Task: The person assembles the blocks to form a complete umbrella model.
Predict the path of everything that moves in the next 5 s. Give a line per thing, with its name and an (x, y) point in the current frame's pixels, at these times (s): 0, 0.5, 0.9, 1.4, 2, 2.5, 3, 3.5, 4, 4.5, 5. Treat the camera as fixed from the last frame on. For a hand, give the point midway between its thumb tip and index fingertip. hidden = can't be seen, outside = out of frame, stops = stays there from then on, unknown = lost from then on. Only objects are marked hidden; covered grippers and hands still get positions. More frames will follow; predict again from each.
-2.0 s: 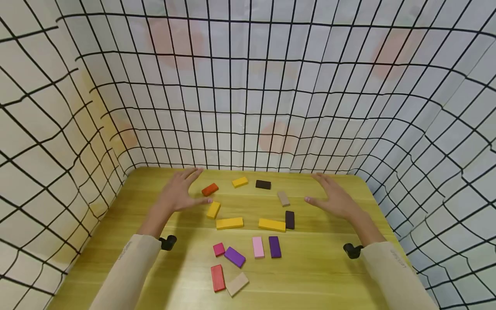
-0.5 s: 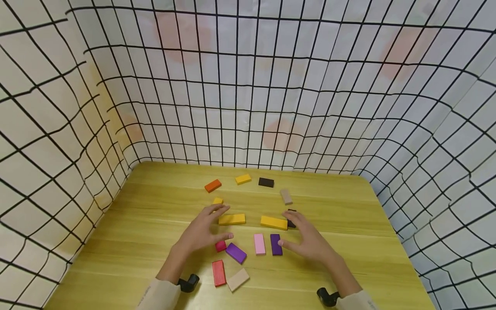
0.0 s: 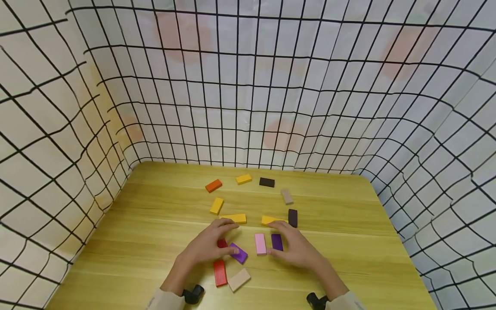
pink block: (260, 245) (260, 245) (260, 243) (255, 238) (253, 228) (252, 225) stops
bright purple block: (239, 253) (239, 253) (239, 253) (239, 253) (239, 253) (239, 253) (238, 252) (241, 250) (240, 248) (242, 246) (249, 241)
left hand: (242, 238) (242, 245) (241, 245) (241, 245) (241, 245) (242, 246) (244, 252) (247, 250) (247, 250) (246, 245) (253, 241)
right hand: (270, 237) (262, 241) (262, 242) (256, 237) (255, 227) (254, 225) (254, 225) (254, 225) (254, 225) (253, 222) (254, 220)

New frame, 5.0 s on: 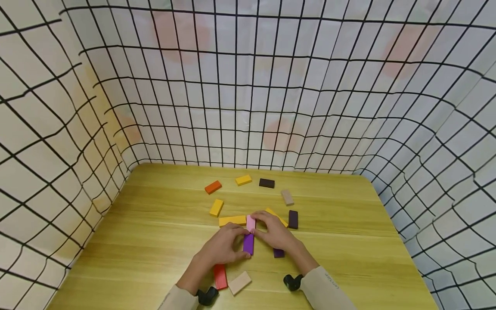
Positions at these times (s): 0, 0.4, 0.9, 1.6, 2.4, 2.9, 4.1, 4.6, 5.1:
dark purple block: (278, 253) (278, 253) (278, 253) (278, 253) (278, 253) (277, 244) (268, 253) (259, 257) (254, 258)
left hand: (253, 244) (254, 242) (254, 241) (253, 237) (256, 234) (255, 233) (255, 232) (256, 228) (256, 226)

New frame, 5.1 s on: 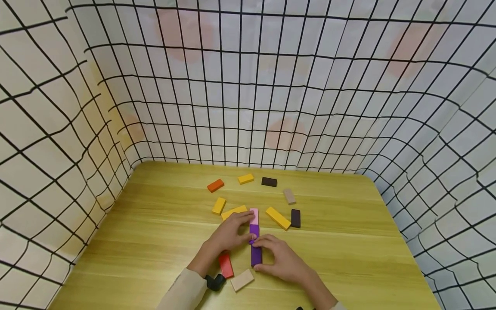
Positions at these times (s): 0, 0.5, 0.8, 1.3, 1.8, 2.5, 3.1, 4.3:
left hand: (258, 225) (259, 225) (259, 225) (259, 225) (260, 225) (260, 228) (259, 237) (259, 237)
right hand: (256, 255) (256, 256) (260, 256) (259, 256) (258, 257) (257, 256) (262, 250) (275, 214)

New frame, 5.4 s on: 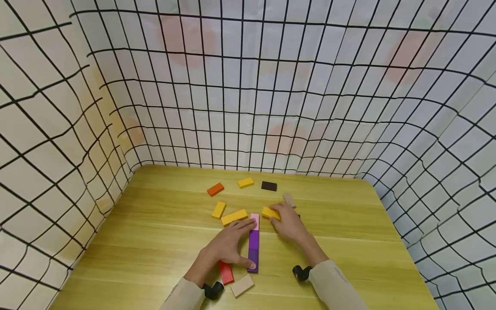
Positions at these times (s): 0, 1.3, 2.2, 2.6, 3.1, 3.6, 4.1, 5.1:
right hand: (273, 212) (265, 208) (265, 210) (265, 210) (261, 216) (258, 233) stops

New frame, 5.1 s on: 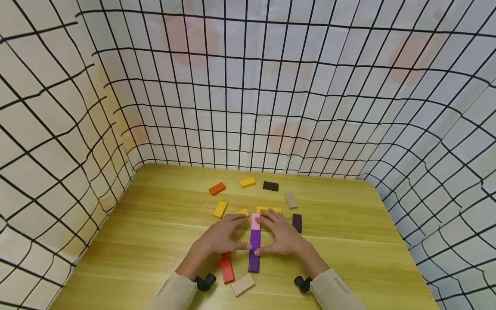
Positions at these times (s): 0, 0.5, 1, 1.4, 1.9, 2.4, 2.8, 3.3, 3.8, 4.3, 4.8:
left hand: (254, 231) (249, 219) (244, 216) (243, 214) (245, 206) (250, 205) (251, 208) (251, 208) (252, 208) (255, 211) (261, 231)

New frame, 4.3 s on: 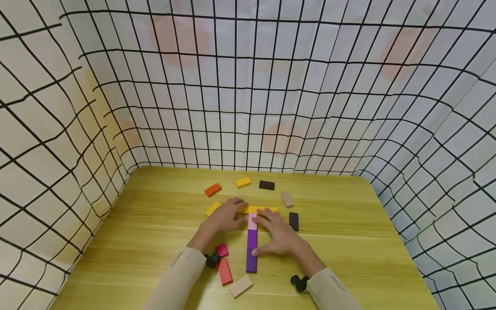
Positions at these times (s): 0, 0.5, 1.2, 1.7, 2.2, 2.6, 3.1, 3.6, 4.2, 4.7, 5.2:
dark brown block: (294, 221) (294, 221) (294, 221) (294, 221) (294, 221) (294, 222) (289, 219) (287, 212) (285, 207) stops
left hand: (251, 211) (257, 231) unknown

